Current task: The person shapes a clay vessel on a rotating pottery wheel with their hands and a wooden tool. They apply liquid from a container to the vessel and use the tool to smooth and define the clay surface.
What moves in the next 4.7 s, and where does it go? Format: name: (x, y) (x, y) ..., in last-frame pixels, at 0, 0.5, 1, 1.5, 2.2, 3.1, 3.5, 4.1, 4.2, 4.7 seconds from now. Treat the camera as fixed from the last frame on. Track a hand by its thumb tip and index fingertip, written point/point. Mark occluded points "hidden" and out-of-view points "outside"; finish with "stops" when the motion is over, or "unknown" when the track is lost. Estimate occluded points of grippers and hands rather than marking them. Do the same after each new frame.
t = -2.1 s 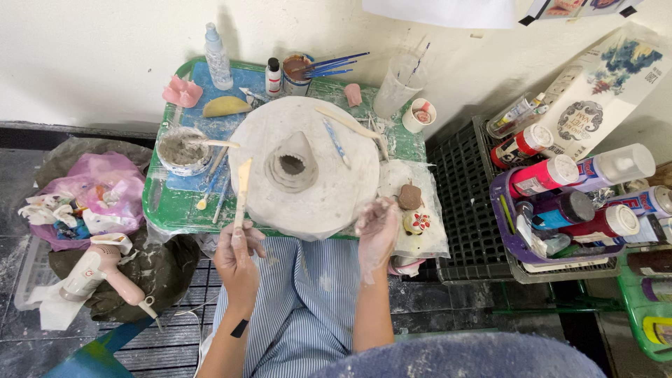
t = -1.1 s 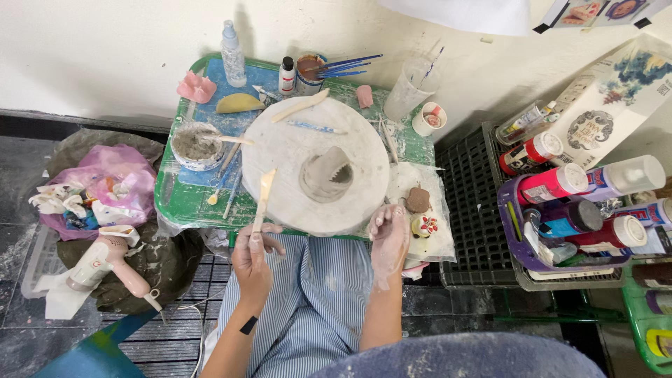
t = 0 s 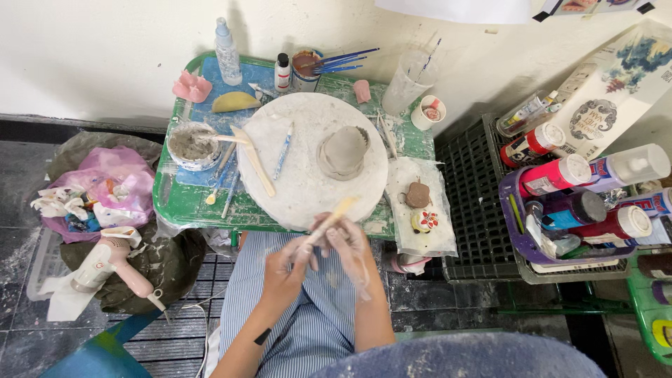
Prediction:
yellow-tipped wooden modeling tool: (323, 227) (309, 215) (254, 186) (246, 141) (281, 130) (298, 109) stops
small blue-handled brush: (285, 150) (285, 150) (285, 150) (288, 142) (387, 170) (376, 174) (381, 175) (380, 176) (380, 178) (385, 178)
left hand: (309, 249)/(317, 240) (293, 243)/(300, 232) (247, 226)/(258, 214) (243, 195)/(247, 184) (273, 184)/(264, 172) (306, 191)/(303, 180) (304, 192)/(301, 178) stops
right hand: (329, 227)/(320, 223) (369, 210)/(357, 211) (296, 184)/(301, 165) (293, 158)/(280, 148) (387, 169)/(396, 164) (372, 175)/(383, 175) (379, 176)/(387, 178) stops

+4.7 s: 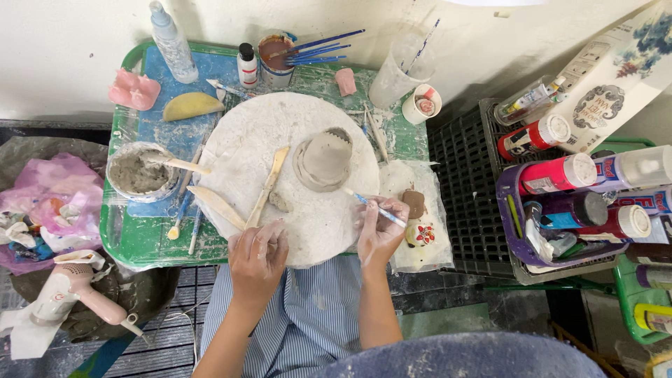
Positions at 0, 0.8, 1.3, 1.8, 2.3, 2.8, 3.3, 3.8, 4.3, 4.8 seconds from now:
small blue-handled brush: (376, 208) (360, 208) (372, 212) (378, 209) (380, 225) (377, 224) (376, 225) (376, 225) (375, 224) (359, 226)
left hand: (284, 235)/(277, 222) (284, 235)/(276, 222) (285, 236)/(276, 222) (282, 236)/(276, 223) (306, 249)/(301, 239) (317, 225)/(281, 189) (314, 217)/(285, 181) (307, 219)/(285, 184) (305, 213)/(284, 179) (308, 215)/(283, 178)
right hand: (371, 204)/(383, 206) (358, 206)/(370, 207) (370, 207)/(379, 210) (378, 205)/(388, 208) (379, 214)/(378, 219) (378, 215)/(380, 218) (378, 216)/(378, 219) (378, 215)/(376, 218) (378, 215)/(376, 218) (359, 222)/(366, 224)

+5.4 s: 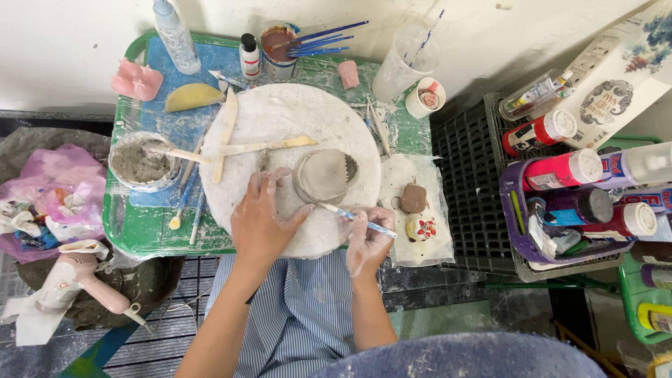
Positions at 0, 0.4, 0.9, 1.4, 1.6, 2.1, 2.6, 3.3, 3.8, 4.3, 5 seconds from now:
small blue-handled brush: (358, 219) (354, 219) (361, 217) (361, 218) (356, 218) (350, 220) (356, 218) (356, 217) (360, 221) (411, 215) (364, 200)
left hand: (309, 210)/(284, 173) (309, 210)/(283, 172) (312, 210)/(284, 170) (308, 211)/(286, 170) (307, 206)/(285, 169) (306, 207)/(286, 169) (309, 209)/(284, 173) (307, 206)/(283, 171) (305, 203)/(283, 171) (277, 195)/(268, 170) (290, 220)/(261, 184)
right hand: (361, 213)/(365, 215) (353, 212)/(360, 214) (370, 209)/(370, 213) (365, 212)/(367, 215) (360, 212)/(364, 215) (348, 213)/(355, 217) (358, 211)/(363, 214) (356, 211)/(364, 214) (362, 213)/(365, 217) (407, 223)/(408, 209) (337, 211)/(356, 201)

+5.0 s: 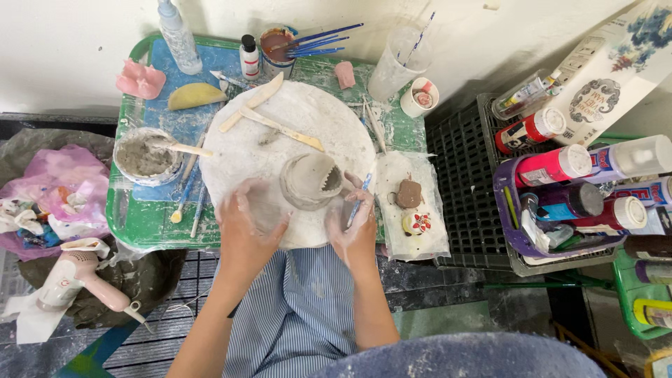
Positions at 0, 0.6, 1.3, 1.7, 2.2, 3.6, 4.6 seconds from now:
gray clay vessel: (311, 181) (311, 181) (311, 181) (301, 182) (298, 180) (285, 179) (279, 174)
small blue-handled brush: (359, 197) (357, 200) (359, 214) (349, 205) (355, 204) (333, 197) (378, 185)
left hand: (287, 217)/(258, 182) (292, 231)/(269, 198) (282, 235)/(262, 211) (279, 219)/(252, 186) (295, 218)/(248, 178) (296, 212)/(254, 168) (303, 197)/(236, 145)
right hand: (334, 208)/(351, 198) (337, 215)/(349, 202) (339, 220)/(351, 213) (329, 210)/(341, 204) (337, 206)/(348, 200) (319, 208)/(327, 199) (370, 185)/(363, 176)

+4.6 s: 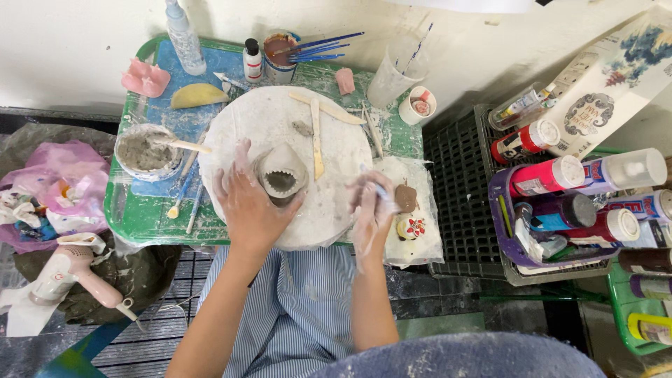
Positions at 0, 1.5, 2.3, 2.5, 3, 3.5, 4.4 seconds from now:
small blue-handled brush: (378, 188) (320, 154) (318, 154) (318, 154) (330, 153) (351, 169) (321, 197)
left hand: (304, 197)/(241, 143) (296, 194)/(217, 145) (296, 191)/(216, 146) (297, 192)/(217, 145) (292, 194)/(215, 140) (291, 197)/(220, 137) (291, 197)/(221, 138)
right hand: (370, 187)/(364, 178) (311, 147)/(312, 154) (310, 144)/(309, 152) (310, 144)/(308, 152) (330, 141)/(322, 150) (341, 163)/(332, 157) (314, 205)/(317, 193)

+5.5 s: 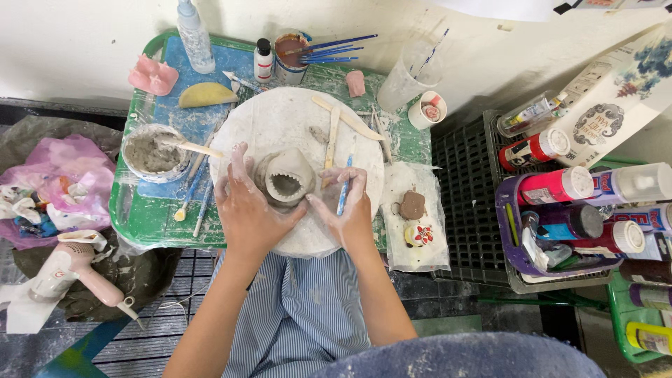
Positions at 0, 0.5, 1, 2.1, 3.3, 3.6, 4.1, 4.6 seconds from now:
small blue-handled brush: (344, 186) (348, 181) (330, 196) (329, 188) (333, 190) (332, 188) (334, 193) (372, 201)
left hand: (305, 205)/(238, 148) (306, 204)/(238, 150) (305, 198)/(241, 147) (301, 202)/(239, 141) (302, 201)/(243, 143) (301, 203)/(244, 144) (301, 203)/(243, 144) (238, 232)/(218, 212)
right hand: (310, 196)/(342, 178) (325, 184)/(343, 174) (319, 198)/(326, 194) (313, 194)/(325, 187) (313, 194)/(326, 182) (313, 191)/(324, 184) (313, 194)/(324, 188) (373, 192)/(361, 201)

